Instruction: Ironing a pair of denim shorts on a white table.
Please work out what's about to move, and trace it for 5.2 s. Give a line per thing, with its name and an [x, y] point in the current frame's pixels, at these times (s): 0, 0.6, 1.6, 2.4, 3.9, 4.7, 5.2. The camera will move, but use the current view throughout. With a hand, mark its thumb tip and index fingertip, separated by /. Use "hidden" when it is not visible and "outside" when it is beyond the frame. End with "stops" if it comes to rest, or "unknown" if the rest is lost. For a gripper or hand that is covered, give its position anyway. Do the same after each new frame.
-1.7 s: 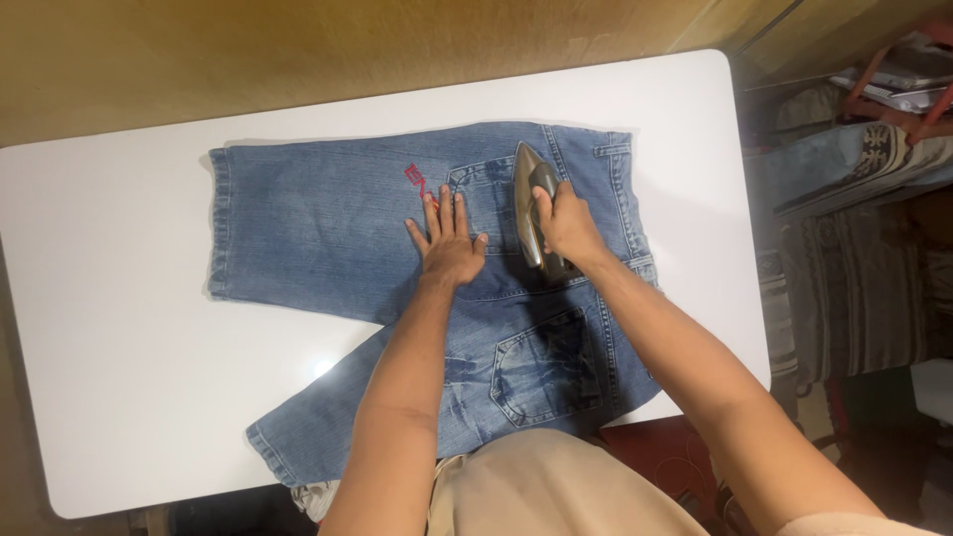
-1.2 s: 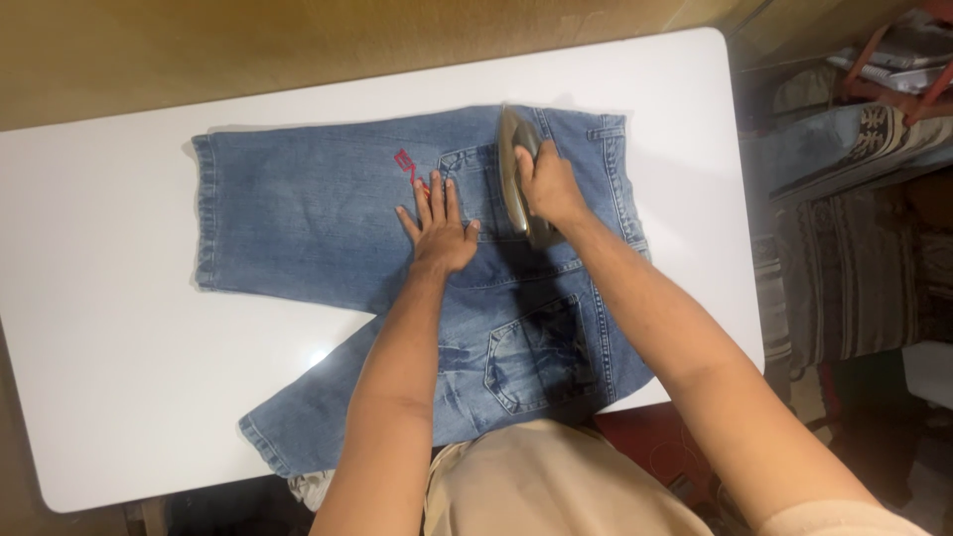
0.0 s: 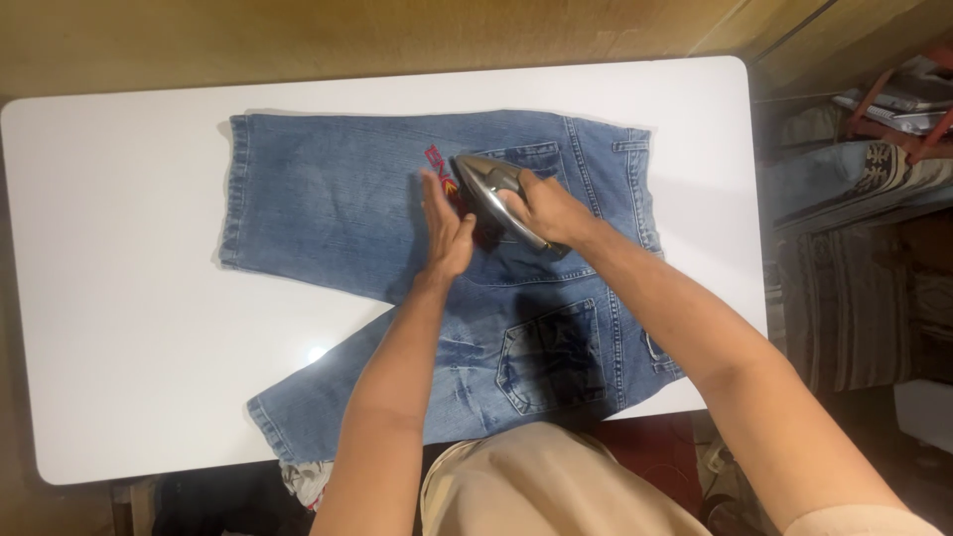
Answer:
metal clothes iron: [509, 204] [503, 203] [504, 242] [519, 237] [640, 201] [632, 160] [641, 199]
left hand: [472, 214]/[427, 172] [469, 240]/[428, 196] [444, 273]/[391, 221] [432, 281]/[409, 214] [551, 244]/[522, 187] stops
right hand: [502, 188]/[520, 183] [488, 179]/[510, 178] [491, 257]/[494, 230] [505, 236]/[527, 222] [641, 165]/[651, 180] [631, 129]/[643, 139] [643, 170]/[649, 180]

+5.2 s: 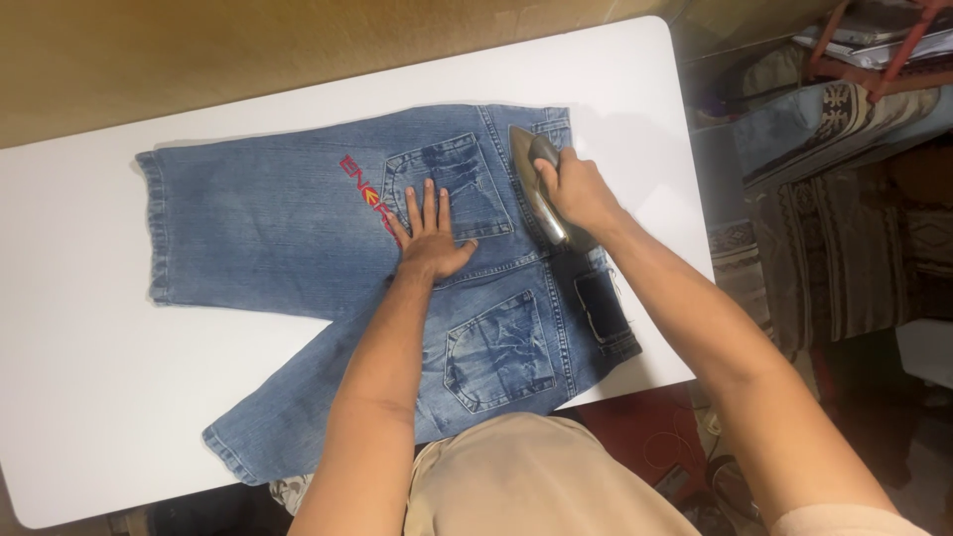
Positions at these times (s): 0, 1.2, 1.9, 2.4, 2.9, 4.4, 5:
metal clothes iron: [546, 189] [518, 183] [495, 189] [489, 188] [519, 169] [554, 177] [564, 150]
left hand: [477, 242]/[438, 190] [470, 242]/[431, 189] [461, 246]/[424, 194] [465, 243]/[428, 190] [466, 243]/[428, 189] [467, 242]/[427, 188] [525, 231]/[486, 165]
right hand: [539, 160]/[555, 168] [495, 174]/[520, 171] [485, 165]/[510, 162] [477, 165]/[500, 170] [514, 144]/[534, 149] [547, 146]/[569, 155] [563, 120]/[582, 132]

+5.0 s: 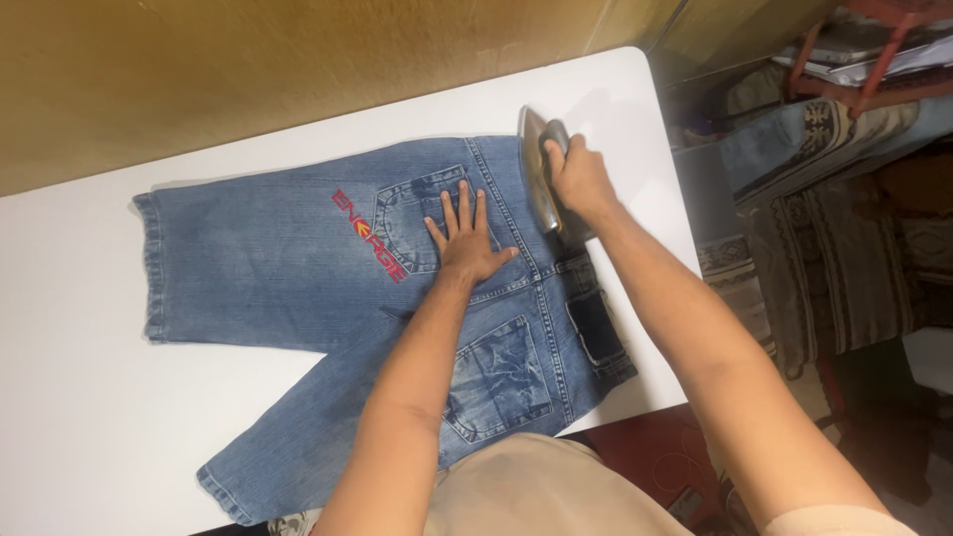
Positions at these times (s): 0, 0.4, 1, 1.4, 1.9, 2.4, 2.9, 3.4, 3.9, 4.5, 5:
metal clothes iron: [551, 174] [560, 186] [552, 223] [542, 201] [530, 216] [540, 220] [539, 216] [534, 218] [528, 210] [503, 220] [501, 210]
left hand: [517, 255]/[476, 190] [518, 257]/[476, 193] [517, 256]/[474, 191] [513, 252]/[473, 192] [475, 248]/[441, 199] [474, 255]/[440, 207] [462, 256]/[443, 206] stops
right hand: [548, 145]/[569, 155] [560, 158]/[581, 168] [551, 192]/[570, 202] [540, 173]/[562, 186] [525, 188]/[545, 191] [532, 195]/[555, 200] [530, 183]/[550, 184] [520, 188]/[541, 194] [516, 181]/[539, 187] [487, 199]/[513, 200] [485, 192]/[512, 193]

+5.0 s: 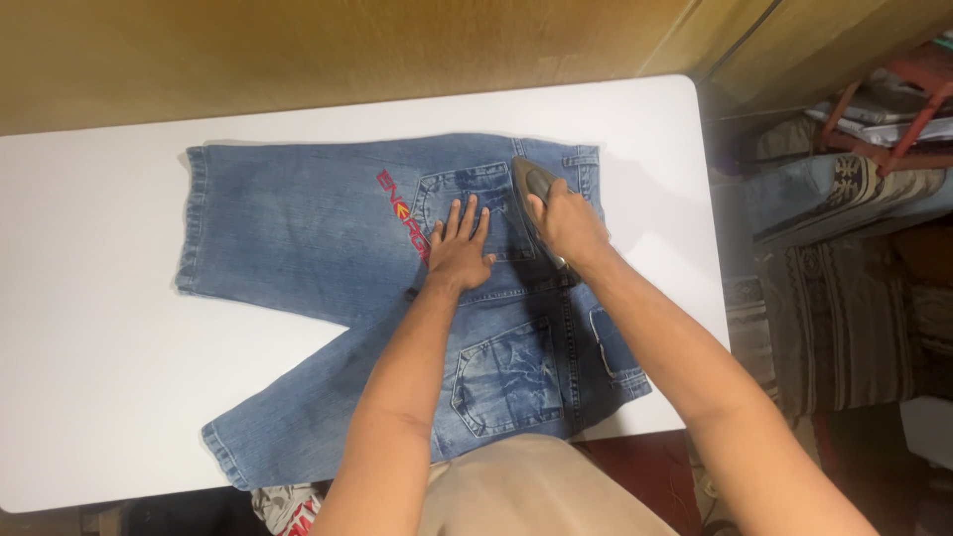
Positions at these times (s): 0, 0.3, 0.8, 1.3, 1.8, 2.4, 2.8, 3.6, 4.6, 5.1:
metal clothes iron: [543, 214] [551, 220] [531, 178] [535, 192] [522, 204] [502, 193] [506, 217] [503, 212] [496, 192] [494, 195]
left hand: [493, 258]/[484, 208] [494, 258]/[485, 208] [476, 250]/[457, 199] stops
right hand: [532, 195]/[556, 200] [538, 200]/[562, 202] [523, 153]/[544, 158] [527, 169]/[548, 177] [513, 179]/[533, 185] [494, 167]/[516, 174] [499, 191]/[521, 199] [496, 189]/[520, 197] [490, 171]/[513, 176] [489, 172]/[511, 180]

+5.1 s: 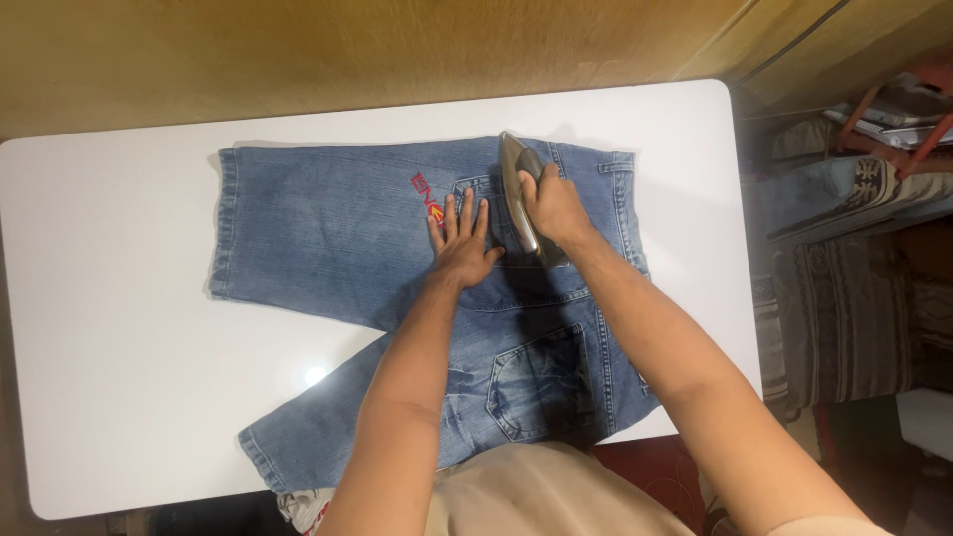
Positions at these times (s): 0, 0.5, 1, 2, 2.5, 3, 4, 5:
metal clothes iron: [527, 197] [532, 209] [531, 220] [493, 193] [497, 217] [480, 205] [470, 207] [448, 210]
left hand: [502, 251]/[482, 200] [502, 251]/[482, 199] [503, 250]/[483, 198] [464, 256]/[419, 205] [464, 258]/[419, 207] [464, 257]/[417, 207] [455, 257]/[417, 207] [416, 264]/[380, 217]
right hand: [523, 174]/[543, 181] [528, 185]/[548, 193] [529, 202]/[549, 208] [488, 171]/[510, 175] [491, 196]/[514, 200] [470, 178]/[492, 182] [462, 185]/[486, 188] [435, 186]/[460, 189]

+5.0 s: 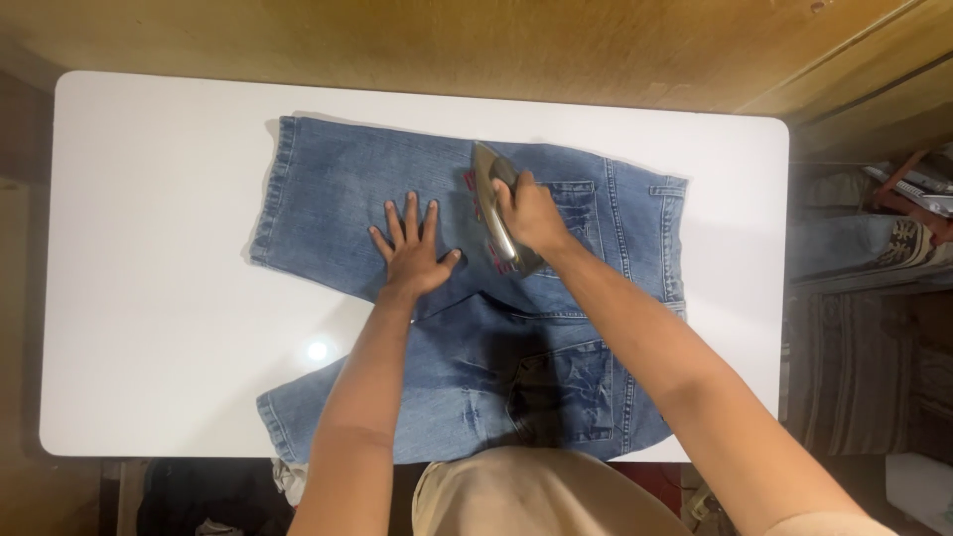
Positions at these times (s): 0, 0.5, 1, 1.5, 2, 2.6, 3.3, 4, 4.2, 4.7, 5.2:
metal clothes iron: [502, 207] [494, 194] [484, 175] [497, 211] [487, 178] [471, 181] [476, 218] [504, 188] [525, 193] [518, 197] [557, 194]
left hand: [458, 254]/[430, 203] [459, 250]/[432, 198] [455, 255]/[431, 197] [449, 265]/[431, 199] [451, 263]/[430, 198] [450, 262]/[428, 196] [436, 267]/[385, 203] [435, 272]/[384, 206] [436, 273]/[384, 206] [436, 276]/[381, 209] [517, 279]/[503, 211]
right hand: [495, 180]/[516, 188] [500, 195]/[513, 162] [495, 182]/[507, 138] [510, 219]/[521, 173] [497, 184]/[510, 138] [482, 188]/[492, 143] [489, 237]/[496, 192] [516, 193]/[528, 150] [535, 202]/[552, 160] [529, 203]/[544, 157] [568, 205]/[589, 166]

